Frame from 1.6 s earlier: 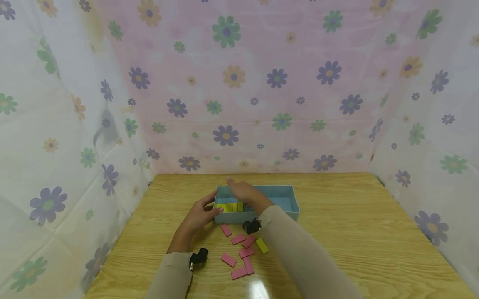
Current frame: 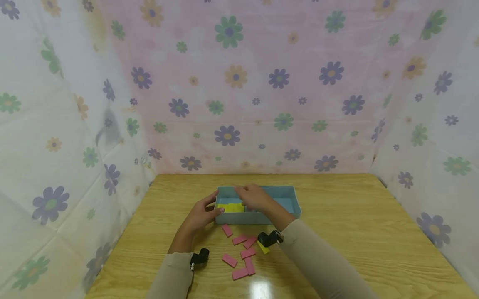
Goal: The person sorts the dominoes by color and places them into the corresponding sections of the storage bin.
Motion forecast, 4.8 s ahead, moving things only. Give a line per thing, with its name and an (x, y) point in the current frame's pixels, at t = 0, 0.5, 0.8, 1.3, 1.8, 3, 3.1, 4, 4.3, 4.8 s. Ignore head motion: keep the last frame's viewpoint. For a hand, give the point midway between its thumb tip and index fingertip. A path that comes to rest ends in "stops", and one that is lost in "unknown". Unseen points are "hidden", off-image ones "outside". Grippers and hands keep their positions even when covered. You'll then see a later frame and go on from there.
yellow domino: (263, 248) (263, 248) (263, 248) (263, 248) (262, 244) (267, 242) (267, 242) (268, 242) (268, 240) (264, 226)
right hand: (239, 191) (257, 210) (270, 223) (269, 237) (263, 246) (270, 246) (269, 246) (272, 243) (272, 239) (268, 228)

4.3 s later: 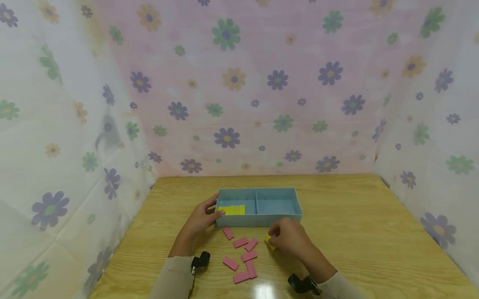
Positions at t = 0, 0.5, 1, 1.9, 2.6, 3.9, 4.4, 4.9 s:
yellow domino: (269, 243) (265, 228) (261, 216) (252, 202) (252, 200) (252, 209) (245, 210) (244, 209)
right hand: (274, 241) (269, 230) (264, 216) (256, 201) (256, 199) (255, 198) (240, 185) (236, 186)

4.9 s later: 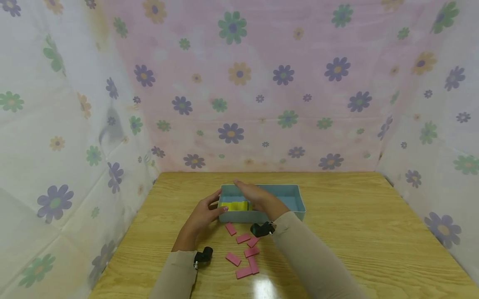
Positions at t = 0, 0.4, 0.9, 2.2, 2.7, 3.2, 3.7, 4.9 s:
left hand: (229, 198) (229, 198) (229, 198) (229, 198) (229, 198) (229, 198) (223, 207) (252, 269)
right hand: (239, 183) (241, 182) (241, 182) (310, 185) (306, 194) stops

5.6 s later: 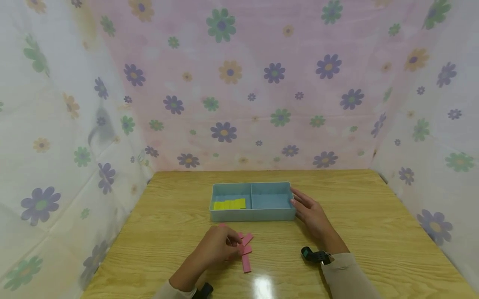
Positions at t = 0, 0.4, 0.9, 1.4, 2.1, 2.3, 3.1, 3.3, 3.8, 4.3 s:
pink domino: (241, 248) (243, 243) (247, 223) (252, 209) (261, 193) (265, 193) (277, 193) (280, 193) (284, 195) (286, 196)
left hand: (247, 251) (250, 238) (254, 223) (257, 207) (266, 191) (270, 191) (282, 192) (285, 192) (289, 194) (290, 194)

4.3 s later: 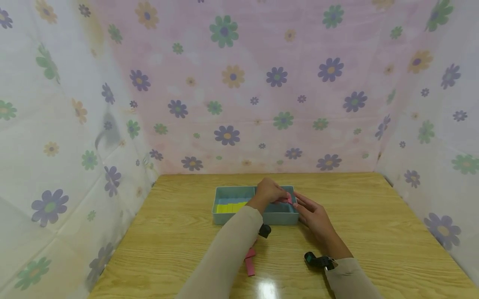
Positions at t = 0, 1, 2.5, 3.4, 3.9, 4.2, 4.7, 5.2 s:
left hand: (294, 197) (289, 190) (292, 187) (256, 200) (229, 228) (229, 233) (231, 236) (235, 235)

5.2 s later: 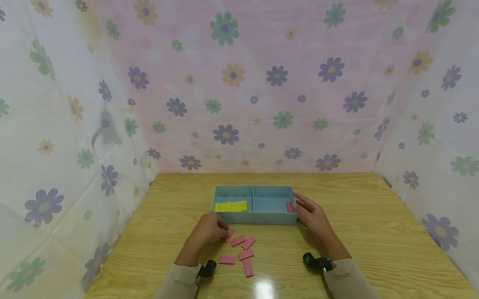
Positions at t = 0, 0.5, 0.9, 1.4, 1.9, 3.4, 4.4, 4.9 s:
pink domino: (228, 234) (229, 235) (228, 235) (229, 235) (233, 234) (260, 204) (277, 195) (282, 191)
left hand: (234, 235) (235, 237) (234, 237) (234, 238) (238, 234) (266, 203) (281, 195) (286, 191)

